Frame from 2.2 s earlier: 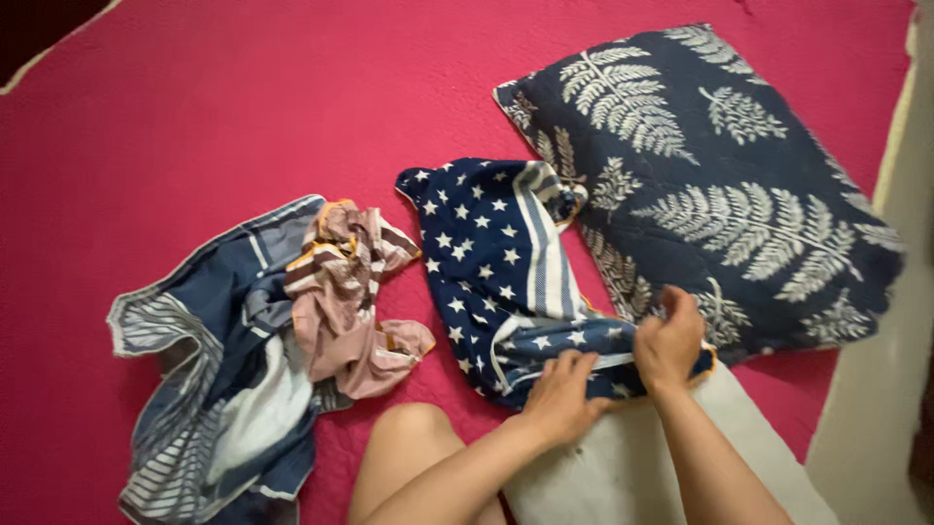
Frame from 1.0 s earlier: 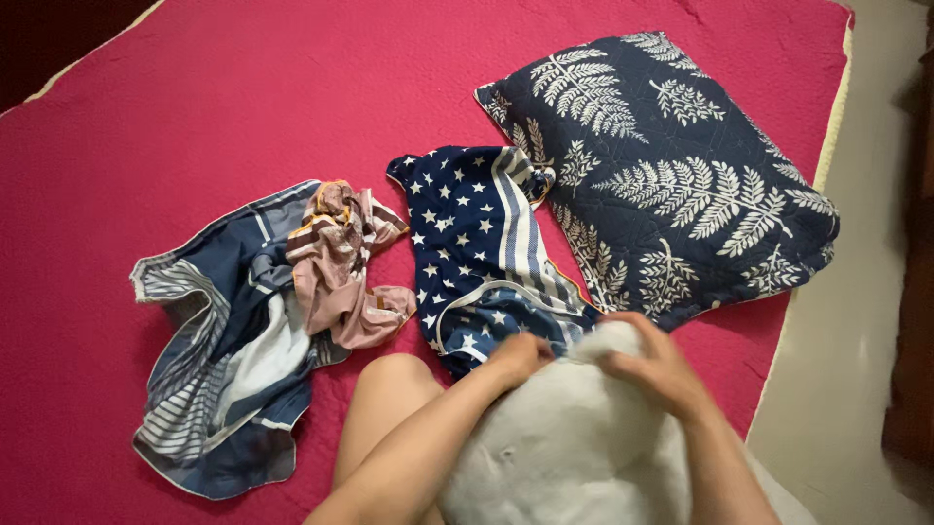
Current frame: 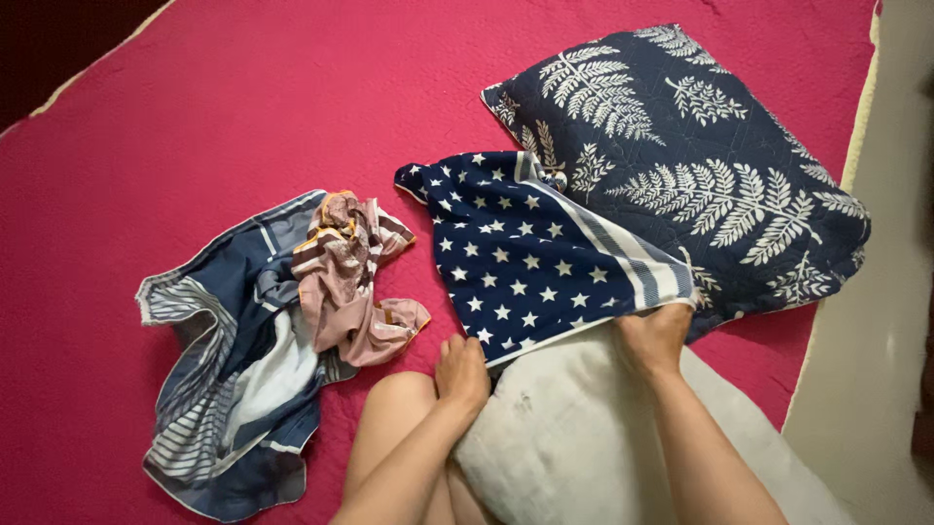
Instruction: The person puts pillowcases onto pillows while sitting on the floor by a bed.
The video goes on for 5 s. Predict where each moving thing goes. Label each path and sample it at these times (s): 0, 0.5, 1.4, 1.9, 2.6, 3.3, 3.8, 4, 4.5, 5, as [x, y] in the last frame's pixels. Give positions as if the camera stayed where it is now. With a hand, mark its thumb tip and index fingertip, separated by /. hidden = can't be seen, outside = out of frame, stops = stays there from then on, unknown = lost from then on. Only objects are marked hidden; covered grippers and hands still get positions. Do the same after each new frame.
navy star-patterned pillowcase: [533, 260] [527, 255] [534, 276] [520, 303] [492, 293] [530, 342] [562, 332] [551, 314] [565, 336] [569, 336]
white pillow: [635, 445] [655, 450] [686, 493] [696, 501] [683, 494] outside outside outside outside outside
left hand: [476, 354]/[477, 352] [499, 382]/[502, 371] [508, 408]/[503, 392] [517, 476]/[516, 464] [671, 326]/[676, 314] [771, 481]/[767, 469] [536, 468]/[519, 437] [542, 442]/[535, 436] [569, 466]/[512, 434] [578, 477]/[566, 468]
right hand: [613, 295]/[634, 277] [547, 376]/[572, 347] [550, 428]/[544, 399] [569, 420]/[569, 394] [644, 386]/[670, 346] [624, 410]/[648, 398] [619, 454]/[661, 402] outside/[549, 460] [621, 471]/[626, 425] [609, 455]/[615, 428]

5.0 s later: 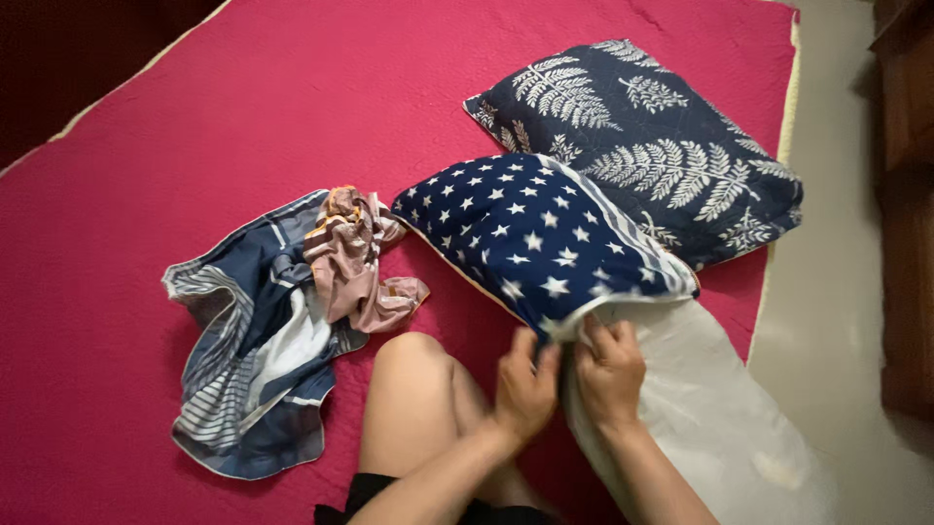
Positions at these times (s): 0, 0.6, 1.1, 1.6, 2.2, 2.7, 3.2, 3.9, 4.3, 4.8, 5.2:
navy star-patterned pillowcase: [543, 241] [532, 264] [527, 271] [518, 272] [509, 263] [505, 276] [553, 271] [578, 246] [592, 246] [596, 247] [599, 231]
white pillow: [674, 394] [669, 405] [670, 397] [649, 421] [659, 429] [662, 445] [655, 449] [669, 440] [645, 422] [660, 417] [671, 410]
left hand: [556, 346]/[547, 343] [553, 366]/[537, 346] [559, 406]/[554, 394] [636, 363]/[635, 345] [650, 301]/[636, 276] [663, 319]/[641, 327] [686, 377]/[665, 369] [713, 351]/[709, 347] [543, 364]/[525, 318] [518, 354]/[508, 337] [534, 329]/[531, 333]
right hand: [581, 343]/[585, 323] [550, 374]/[555, 370] [562, 390]/[562, 377] [650, 334]/[701, 301] [629, 359]/[650, 324] [635, 353]/[657, 336] [669, 354]/[673, 326] [686, 335]/[710, 314] [662, 344]/[722, 319] [554, 398]/[565, 357] [591, 366]/[599, 329]

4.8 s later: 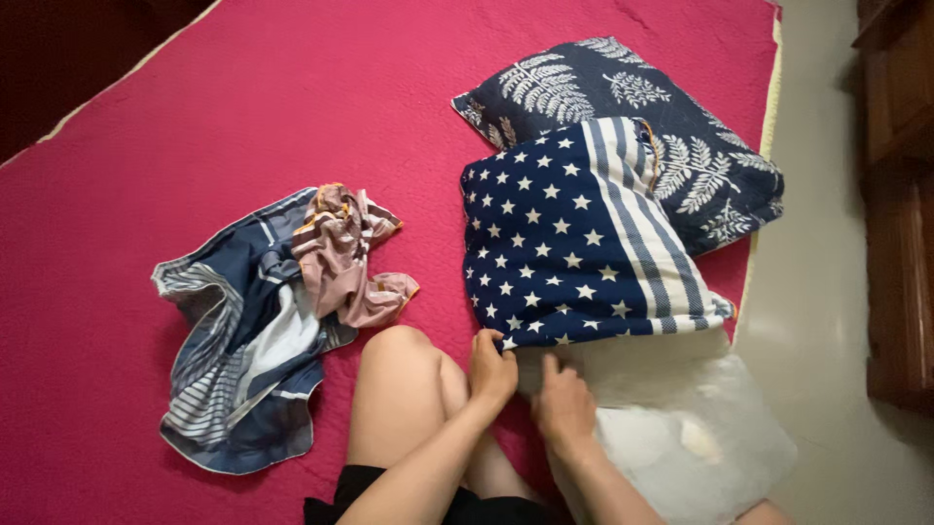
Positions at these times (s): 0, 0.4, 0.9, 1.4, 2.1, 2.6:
navy star-patterned pillowcase: [581, 241] [583, 225] [573, 241] [561, 248] [545, 236] [566, 267]
white pillow: [645, 408] [654, 400] [644, 411] [616, 427] [604, 426] [628, 454]
left hand: [505, 349]/[495, 333] [520, 323]/[517, 328] [548, 374]/[528, 395] [553, 374]/[550, 362] [672, 316]/[669, 303] [688, 370]/[686, 364]
right hand: [541, 392]/[551, 351] [576, 358]/[583, 321] [550, 366]/[558, 353] [630, 349]/[650, 329] [619, 362]/[645, 349] [635, 368]/[647, 368]

